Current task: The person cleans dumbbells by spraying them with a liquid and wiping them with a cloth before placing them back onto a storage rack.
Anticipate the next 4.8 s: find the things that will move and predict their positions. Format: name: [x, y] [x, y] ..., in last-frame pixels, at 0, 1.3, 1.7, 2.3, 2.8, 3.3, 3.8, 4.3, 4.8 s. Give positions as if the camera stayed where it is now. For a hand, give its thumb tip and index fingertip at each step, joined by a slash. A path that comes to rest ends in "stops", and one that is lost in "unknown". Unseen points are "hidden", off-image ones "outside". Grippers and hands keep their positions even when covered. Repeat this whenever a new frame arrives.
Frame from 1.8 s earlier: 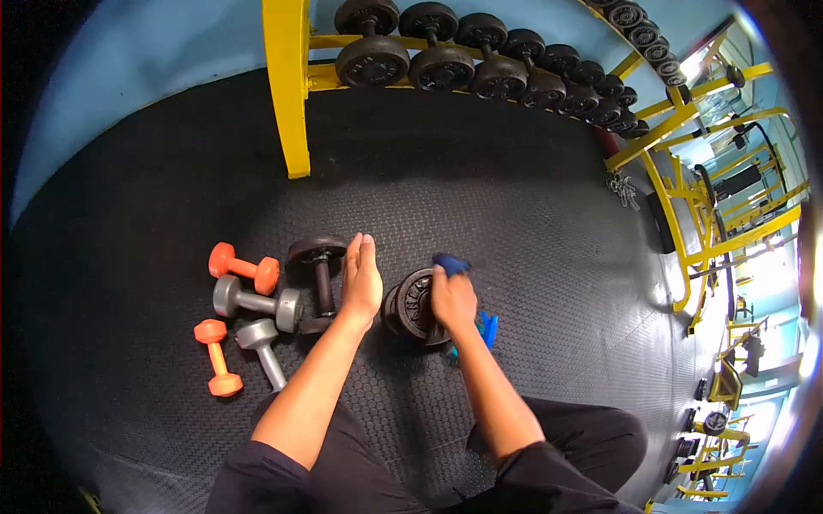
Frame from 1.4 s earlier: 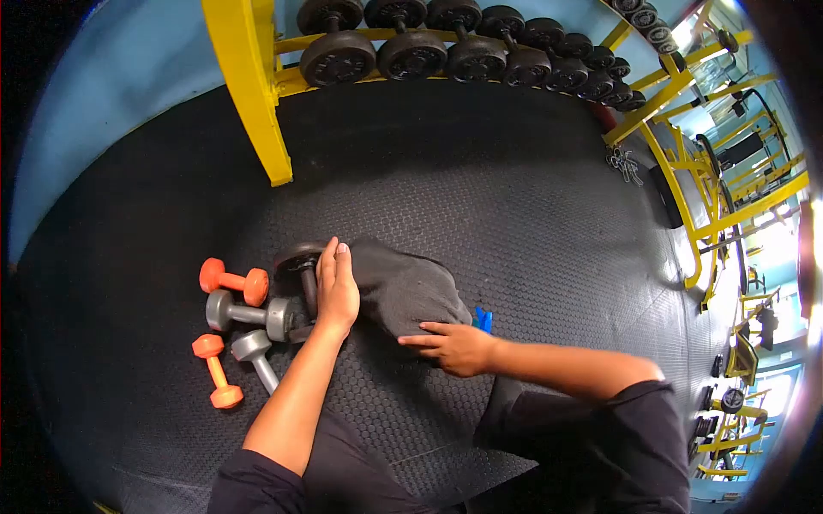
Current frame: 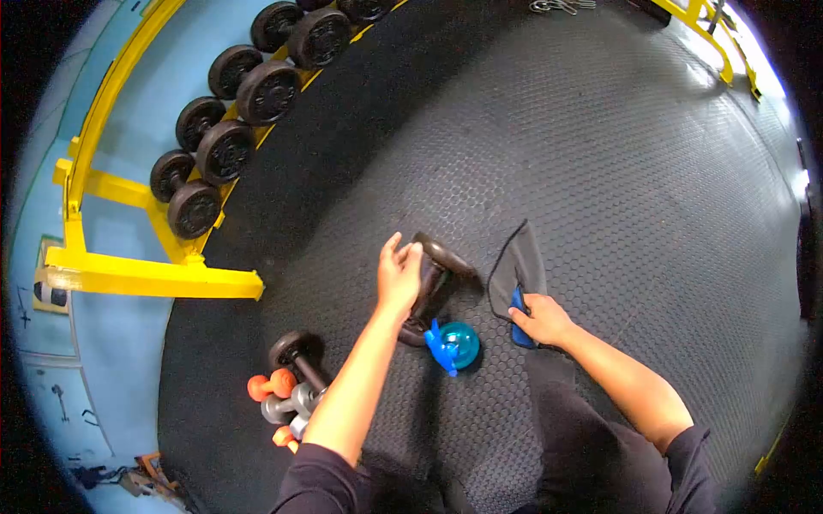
black plate dumbbell: [431, 289] [421, 207] [410, 210] [410, 210] [410, 210] [410, 210] [409, 227] [419, 217] [404, 226]
blue and grey cloth: [518, 283] [499, 300] [480, 310] [501, 300] [520, 274] [400, 157] [382, 200] [369, 190] [375, 185]
blue spray bottle: [454, 346] [462, 341] [437, 341] [418, 336] [404, 294] [393, 279] [391, 290] stops
left hand: [420, 256]/[402, 240] [382, 182]/[379, 195] [459, 372]/[419, 302] [410, 302]/[408, 288] [400, 277]/[374, 262] [397, 281]/[358, 263] [396, 238]/[385, 229] [378, 264]/[410, 224] [314, 269]/[329, 243]
right hand: [511, 312]/[524, 312] [465, 351]/[474, 332] [444, 359]/[451, 338] [553, 270]/[528, 276] [526, 261]/[513, 253] [420, 201]/[408, 180] [432, 236]/[392, 222] [382, 197]/[385, 180] [382, 207]/[387, 181]

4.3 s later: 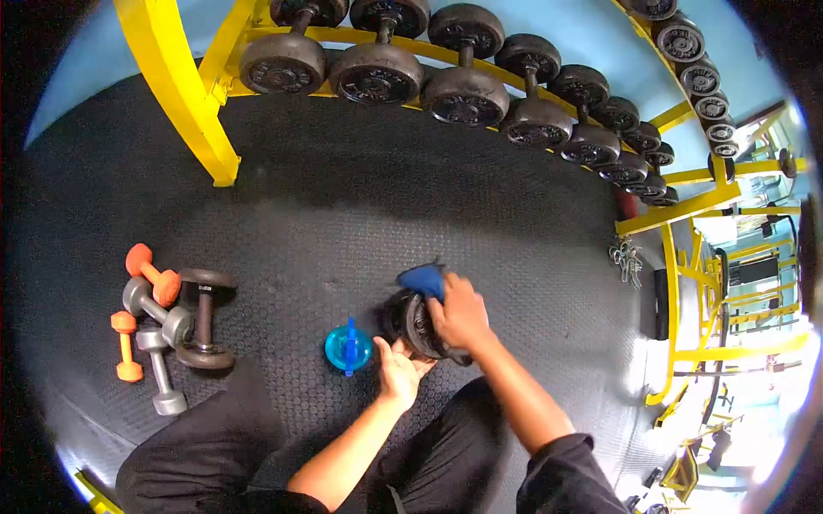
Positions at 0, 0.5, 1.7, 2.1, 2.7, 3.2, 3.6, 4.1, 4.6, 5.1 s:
black plate dumbbell: [422, 324] [408, 319] [474, 339] [468, 360] [463, 357] [479, 364] [467, 361] [459, 358] [458, 361] [463, 352]
blue and grey cloth: [427, 283] [435, 287] [481, 414] [475, 399] [468, 380] [449, 368] [446, 311] [431, 331] [443, 318] [409, 339]
left hand: [371, 336]/[417, 330] [346, 320]/[362, 288] [500, 355]/[490, 312] [499, 401]/[506, 368] [498, 370]/[495, 366] [461, 321]/[461, 316] [450, 330]/[461, 331] [463, 314]/[460, 310] [460, 327]/[457, 318] [484, 312]/[473, 322]
right hand: [432, 306]/[443, 289] [425, 312]/[446, 297] [527, 423]/[520, 404] [487, 431]/[502, 414] [453, 414]/[472, 396] [461, 397]/[480, 370] [462, 330]/[465, 324] [454, 365]/[442, 356] [461, 352]/[466, 340] [431, 357]/[432, 352]

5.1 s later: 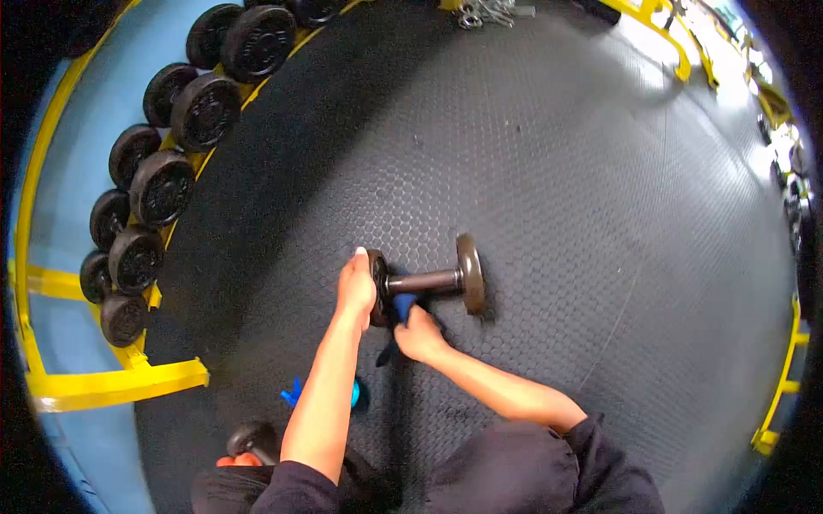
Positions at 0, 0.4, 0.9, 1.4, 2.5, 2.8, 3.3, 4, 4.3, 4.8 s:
black plate dumbbell: [424, 281] [407, 292] [415, 290] [420, 278] [404, 291] [419, 289] [418, 291] outside hidden hidden
blue and grey cloth: [404, 312] [500, 243] [471, 250] [493, 263] [463, 259] [461, 383] [439, 384] stops
left hand: [360, 248]/[378, 260] [382, 263]/[359, 251] [377, 270]/[358, 255] [379, 256]/[361, 246] [344, 252]/[366, 252] [362, 256]/[360, 251] [289, 403]/[283, 358] [127, 506]/[130, 478] unknown
right hand: [398, 324]/[400, 315] [456, 318]/[447, 276] [454, 291]/[455, 254] [457, 330]/[465, 317] [440, 322]/[440, 315] [415, 422]/[425, 404] [410, 317]/[415, 288] outside unknown

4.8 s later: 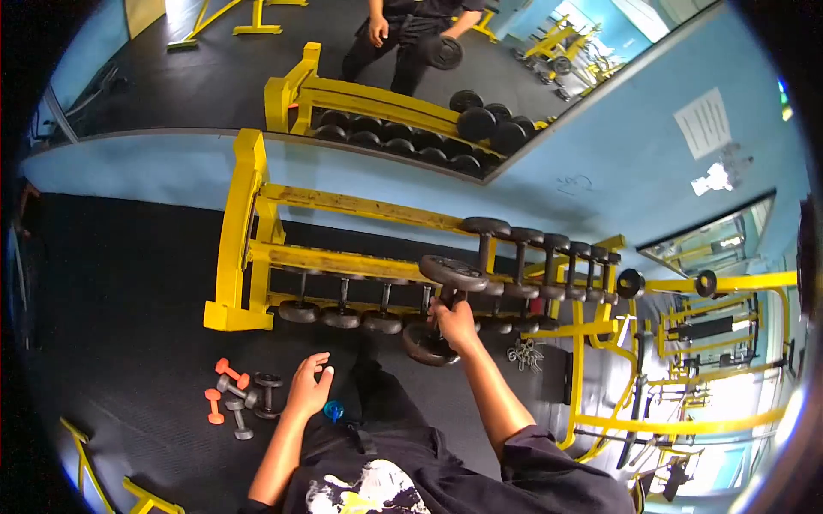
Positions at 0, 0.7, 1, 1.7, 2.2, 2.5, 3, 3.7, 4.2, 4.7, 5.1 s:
black plate dumbbell: [445, 308] [437, 255] [434, 251] stops
black plate dumbbell: [267, 394] [267, 394] [267, 394] [267, 394] [267, 394] [267, 394] [267, 394] [278, 422] [294, 424] stops
blue and grey cloth: [354, 434] [354, 434] [354, 434] [354, 434] [354, 434] [354, 434] [354, 434] [354, 434] [354, 434] [353, 437] [353, 469]
left hand: [330, 371]/[326, 356] [370, 331]/[363, 322] [369, 325]/[363, 318] [320, 405]/[320, 396] [261, 482]/[257, 474] [260, 502]/[256, 494] [260, 478]/[257, 467] [268, 435]/[265, 421] [285, 429]/[287, 421] [326, 429]/[330, 401] [339, 416]/[340, 398]
right hand: [431, 302]/[431, 309] [430, 246]/[435, 254] [428, 239]/[438, 247] [424, 400]/[438, 389] [359, 495]/[368, 486] [355, 511]/[362, 504] [301, 483]/[309, 477] [271, 435]/[277, 428] [312, 432]/[317, 431] [346, 451]/[349, 449] [367, 481]/[367, 478]

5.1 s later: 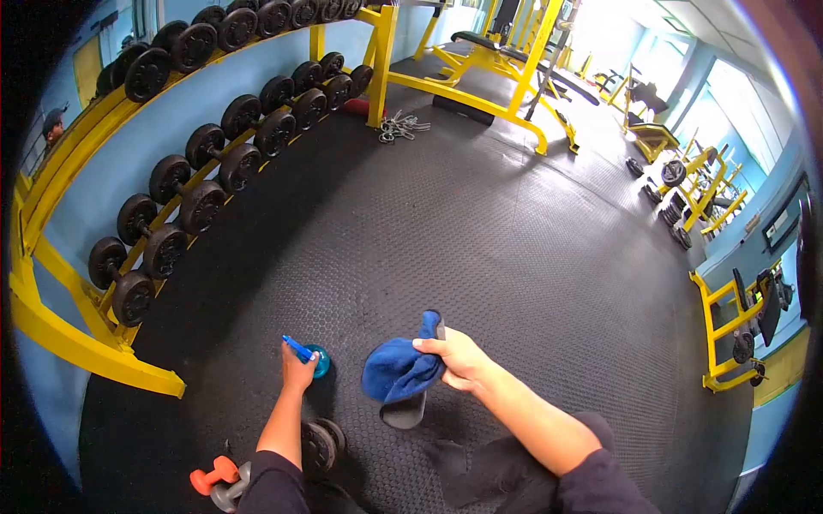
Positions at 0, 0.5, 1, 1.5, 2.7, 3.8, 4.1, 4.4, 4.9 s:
blue and grey cloth: [403, 370] [377, 343] [303, 351] [295, 329] [294, 433] [285, 421] [331, 470] [285, 471] [328, 376]
blue spray bottle: [311, 357] [313, 404] [388, 491] [381, 478] [349, 394] stops
left hand: [317, 357]/[287, 339] [309, 399]/[283, 373] [370, 482]/[349, 481] [368, 465]/[347, 462] [266, 469]/[293, 457] [220, 481]/[240, 461] [227, 468]/[245, 453] [228, 464]/[241, 452] [279, 450]/[282, 452]
right hand: [417, 338]/[415, 339] [375, 311]/[365, 308] [297, 323]/[295, 324] [293, 309]/[289, 310] [313, 471]/[291, 447] [280, 435]/[288, 424] [321, 455]/[333, 448] [281, 469]/[282, 474] [321, 341]/[312, 349]

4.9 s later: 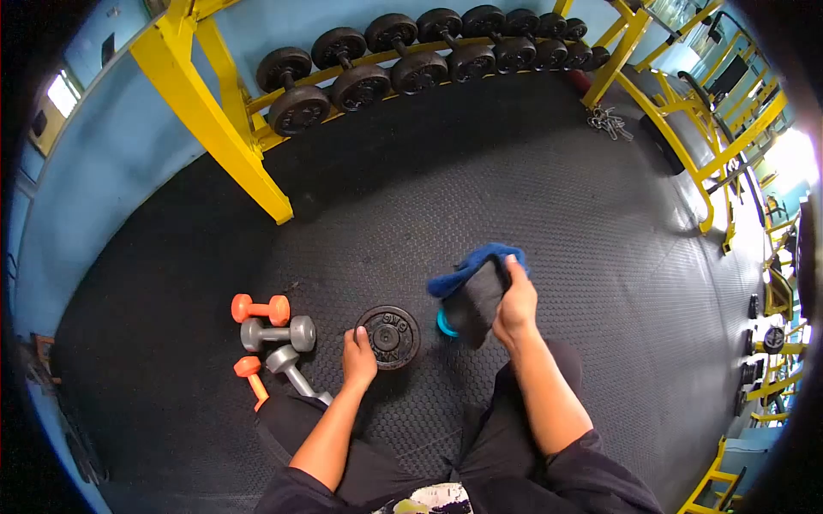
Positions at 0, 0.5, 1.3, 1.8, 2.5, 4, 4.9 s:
black plate dumbbell: [387, 337] [399, 299] [411, 278] [408, 293] [393, 290] [393, 290] [382, 280]
blue and grey cloth: [475, 289] [475, 264] [503, 247] [497, 248] [492, 246] [548, 226] [396, 271]
blue spray bottle: [446, 323] [446, 323] [446, 323] [446, 323] [446, 323] [487, 303] [463, 313]
left hand: [362, 327]/[357, 328] [375, 259]/[371, 250] [432, 305]/[415, 304] [393, 255]/[386, 280] [459, 339]/[444, 310] [493, 295]/[473, 276] [349, 286]/[355, 287]
right hand: [507, 255]/[487, 257] [506, 233]/[489, 235] [515, 235]/[501, 239] [511, 233]/[497, 238] [511, 230]/[498, 229] [561, 217]/[558, 212] [376, 300]/[391, 280]

